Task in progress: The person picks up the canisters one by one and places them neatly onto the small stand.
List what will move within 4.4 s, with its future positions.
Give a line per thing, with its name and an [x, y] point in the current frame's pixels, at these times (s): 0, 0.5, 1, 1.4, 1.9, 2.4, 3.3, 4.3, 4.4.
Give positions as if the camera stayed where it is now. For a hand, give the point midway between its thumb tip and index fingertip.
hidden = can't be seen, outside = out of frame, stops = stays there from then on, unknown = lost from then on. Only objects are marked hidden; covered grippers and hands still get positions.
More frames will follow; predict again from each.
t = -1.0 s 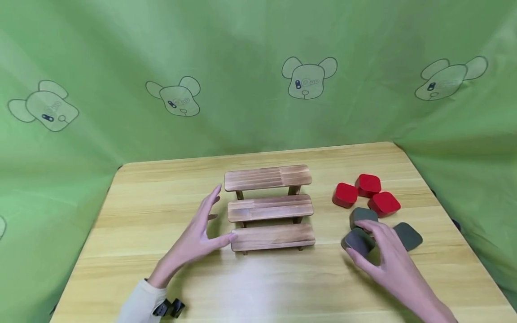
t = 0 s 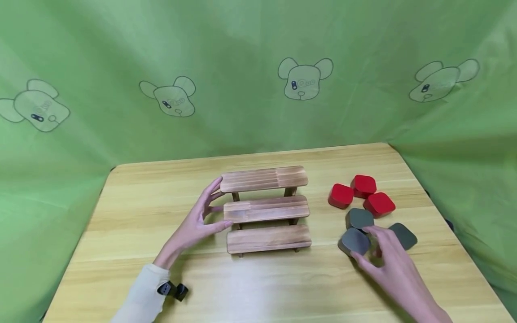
dark green square canister: [354, 242] [353, 247] [351, 249] [345, 246] [341, 239] [331, 229] [300, 201] [263, 180] [261, 178]
right hand: [368, 242] [366, 246] [363, 250] [358, 245] [353, 238] [344, 229] [313, 201] [276, 178] [273, 177]

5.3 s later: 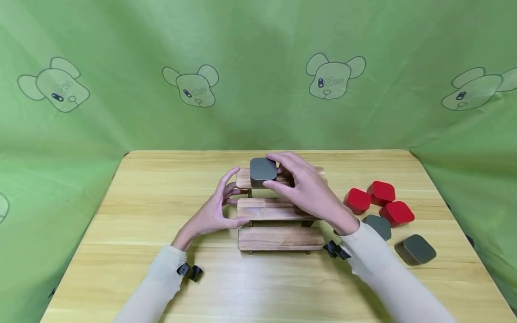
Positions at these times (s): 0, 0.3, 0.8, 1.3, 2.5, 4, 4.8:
right hand: [278, 169] [276, 168] [284, 166] [311, 174] [367, 211] [386, 225] [386, 229]

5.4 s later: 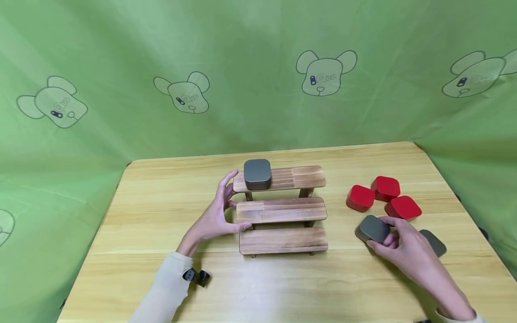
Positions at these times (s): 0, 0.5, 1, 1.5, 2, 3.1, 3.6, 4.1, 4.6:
dark green square canister: [372, 231] [365, 233] [366, 227] [367, 217] [360, 207] [333, 183] [319, 177] [309, 174] [305, 173]
right hand: [386, 231] [377, 232] [376, 227] [378, 219] [371, 207] [347, 184] [334, 177] [324, 174] [320, 171]

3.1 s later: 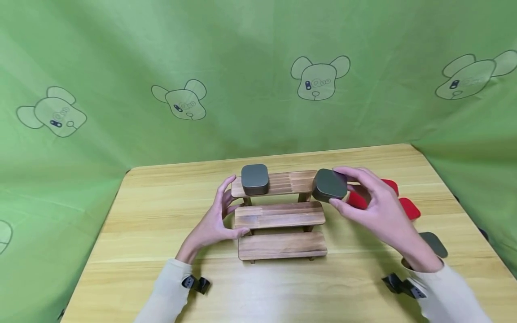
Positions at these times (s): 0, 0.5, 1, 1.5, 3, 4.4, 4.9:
dark green square canister: [330, 186] [316, 180] [306, 177] [302, 176] stops
right hand: [344, 186] [331, 180] [320, 177] [317, 174] [323, 173] [368, 203] [381, 217]

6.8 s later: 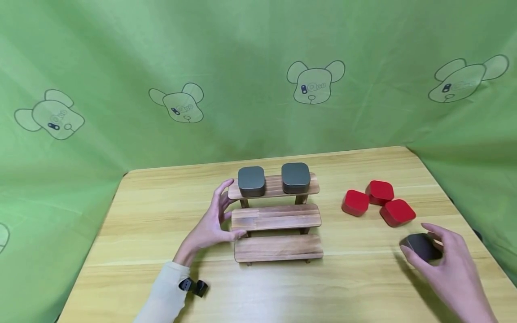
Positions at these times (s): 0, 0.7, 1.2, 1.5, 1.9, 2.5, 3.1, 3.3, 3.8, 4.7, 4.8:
dark green square canister: [421, 248] [421, 249] [419, 248] [419, 250] [420, 252] [417, 248] [413, 244] [411, 243] [403, 240] [363, 237] [360, 237]
right hand: [424, 235] [433, 239] [434, 245] [433, 246] [434, 248] [428, 245] [424, 242] [422, 241] [415, 239] [381, 235] [377, 235]

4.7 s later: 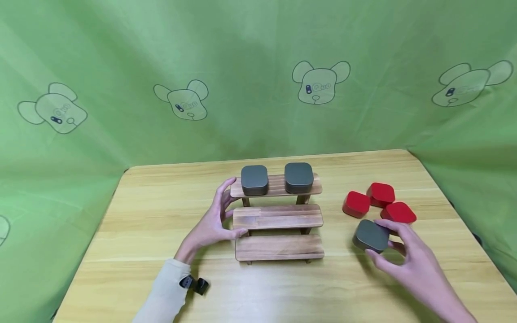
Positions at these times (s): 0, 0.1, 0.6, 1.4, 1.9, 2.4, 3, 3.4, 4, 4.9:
dark green square canister: [371, 237] [367, 236] [349, 232] [322, 225] [302, 226] [289, 222] [274, 221] [270, 220] [262, 218] [258, 215]
right hand: [382, 236] [378, 236] [359, 233] [333, 225] [315, 225] [302, 220] [287, 221] [283, 222] [277, 221] [272, 216]

